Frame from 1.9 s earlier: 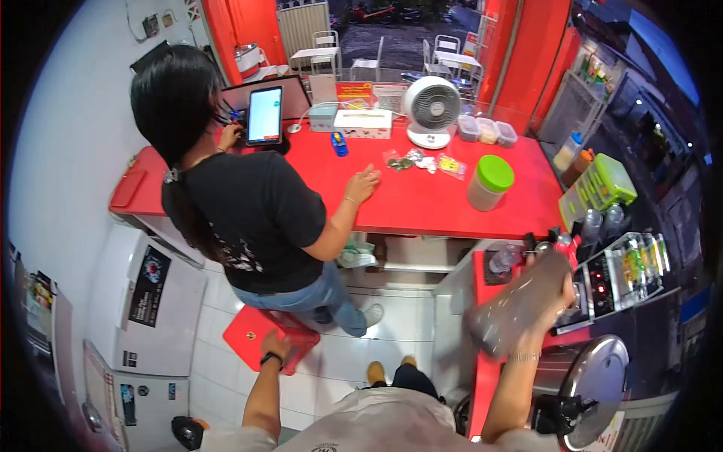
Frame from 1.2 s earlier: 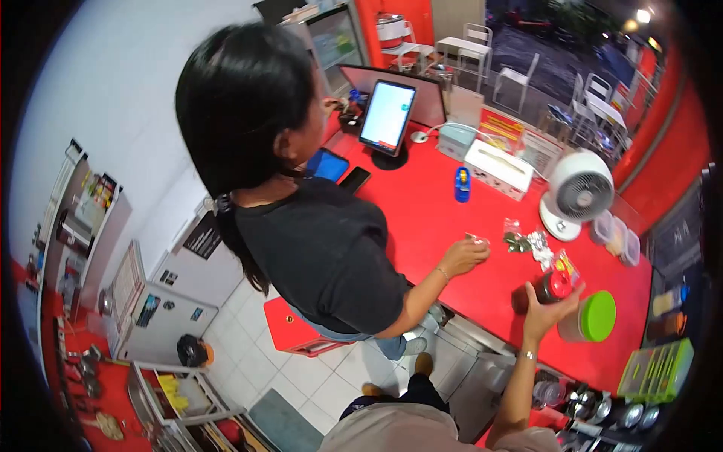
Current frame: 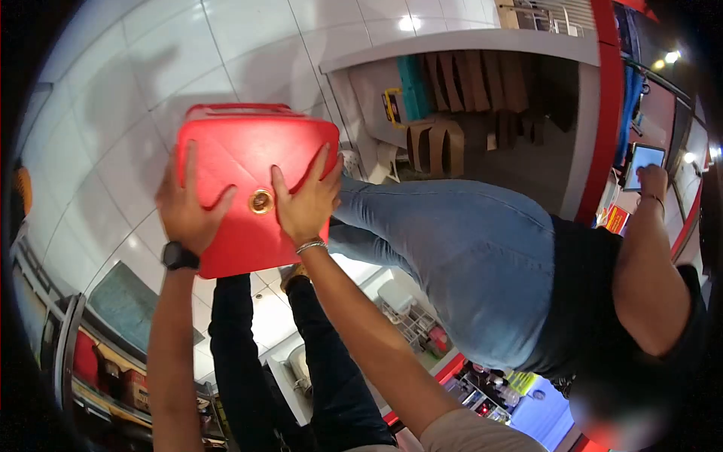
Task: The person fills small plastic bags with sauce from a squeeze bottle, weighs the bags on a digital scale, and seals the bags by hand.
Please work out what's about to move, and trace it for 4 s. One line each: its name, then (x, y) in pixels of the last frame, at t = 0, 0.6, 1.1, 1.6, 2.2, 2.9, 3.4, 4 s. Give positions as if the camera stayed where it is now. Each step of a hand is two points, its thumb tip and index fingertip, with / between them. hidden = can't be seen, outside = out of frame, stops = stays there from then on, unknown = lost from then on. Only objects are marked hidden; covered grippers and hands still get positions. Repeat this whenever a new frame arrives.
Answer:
left hand: (226, 189)/(194, 140) (217, 115)/(215, 75) (223, 101)/(232, 65) (225, 88)/(230, 49) (180, 63)/(173, 25) (157, 281)/(147, 265) (132, 94)/(120, 116) (79, 240)/(73, 242)
right hand: (273, 171)/(331, 147) (245, 91)/(292, 76) (249, 98)/(280, 81) (265, 100)/(283, 82) (386, 165)/(374, 169) unknown

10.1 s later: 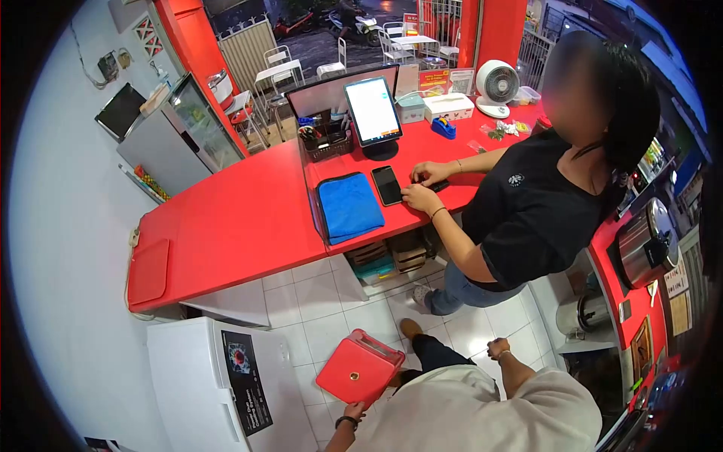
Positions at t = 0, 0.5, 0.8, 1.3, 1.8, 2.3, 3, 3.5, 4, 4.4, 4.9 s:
left hand: (364, 399)/(363, 402) (367, 396)/(365, 401) (439, 392)/(433, 397) (456, 395)/(450, 401) (473, 373)/(465, 380) (476, 338)/(469, 343) (573, 307)/(567, 306) (581, 252)/(571, 244) (564, 155)/(554, 146) (571, 165)/(563, 151) (575, 165)/(566, 150)
right hand: (487, 344)/(488, 346) (488, 349)/(488, 349) (506, 344)/(505, 345) (547, 357)/(544, 358) (543, 368)/(541, 370) (552, 384)/(550, 385) (624, 318)/(636, 296) (625, 311)/(628, 301) (624, 220)/(623, 220) (613, 113)/(613, 106) (615, 101)/(613, 94)

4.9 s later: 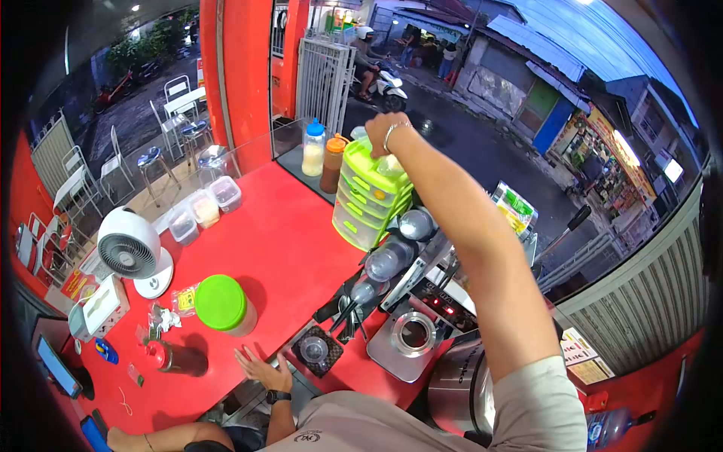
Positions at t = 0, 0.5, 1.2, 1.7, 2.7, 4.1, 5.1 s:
sauce squeeze bottle with red cap: (176, 358) (176, 358) (176, 358) (176, 358) (176, 358) (176, 358) (360, 435)
translucent lid of green drawer organizer: (378, 147) (409, 113) (400, 105) (401, 103) (395, 126) stops
plastic bag pack with yellow label: hidden (407, 154) (397, 127) (408, 139) (395, 145) (357, 398) outside
left hand: (279, 356)/(244, 348) (370, 171)/(362, 156) (387, 129)/(380, 118) (401, 137)/(395, 135) (387, 122)/(383, 129) (191, 389)/(191, 394) (379, 446)/(354, 429)
right hand: (380, 155)/(378, 135) (417, 90)/(415, 86) (421, 103)/(414, 88) (423, 128)/(413, 109) (419, 132)/(419, 117) (362, 395)/(358, 393) outside

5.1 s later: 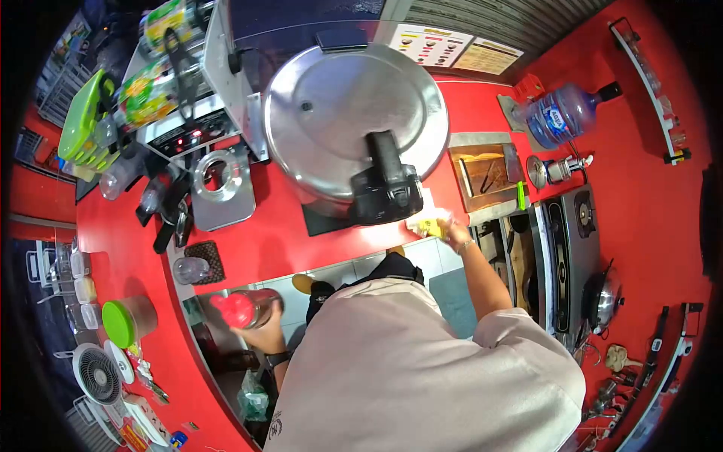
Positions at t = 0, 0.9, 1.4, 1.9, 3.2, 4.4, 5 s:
sauce squeeze bottle with red cap: (249, 308) (473, 200) (532, 131) (507, 142) (461, 184) stops
plastic bag pack with yellow label: (427, 225) (428, 151) stops
bunch of small clear zip bags: hidden (452, 208) (406, 232) (379, 225) stops
left hand: (275, 302)/(233, 309) (479, 217)/(452, 203) (404, 229)/(402, 226) (387, 223)/(370, 224) (411, 308)/(411, 310) (431, 305)/(410, 316) (431, 304)/(409, 315)
right hand: (436, 219)/(436, 220) (485, 216)/(476, 183) (552, 124)/(549, 112) (522, 125)/(526, 114) (454, 267)/(454, 265) (425, 273)/(418, 264) (411, 268)/(403, 260)

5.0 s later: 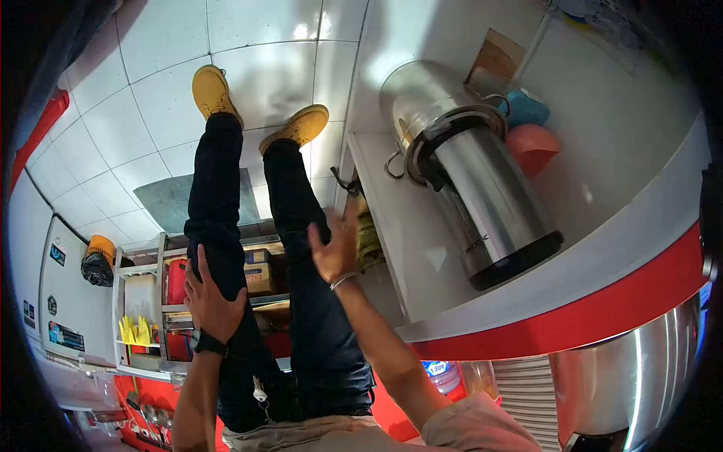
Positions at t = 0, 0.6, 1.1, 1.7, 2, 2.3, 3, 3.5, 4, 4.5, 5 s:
single small clear plastic bag: hidden hidden outside outside (466, 438) (470, 441) (477, 434) outside (457, 444) (450, 446) (447, 443)
left hand: (237, 292)/(197, 245) (240, 297)/(197, 262) outside (443, 451)/(443, 449) (465, 445)/(467, 438) (463, 446)/(462, 439) (467, 438)/(461, 443) (444, 451)/(471, 448) (454, 441)/(469, 439) (450, 443)/(462, 442) (446, 440)/(458, 439)
right hand: (313, 227)/(331, 203) (321, 229)/(334, 214) outside outside/(456, 451) (465, 437)/(469, 433) (461, 445)/(476, 444) (473, 435)/(486, 428) (454, 445)/(454, 441) (464, 438)/(464, 434) outside/(448, 451) outside/(436, 443)

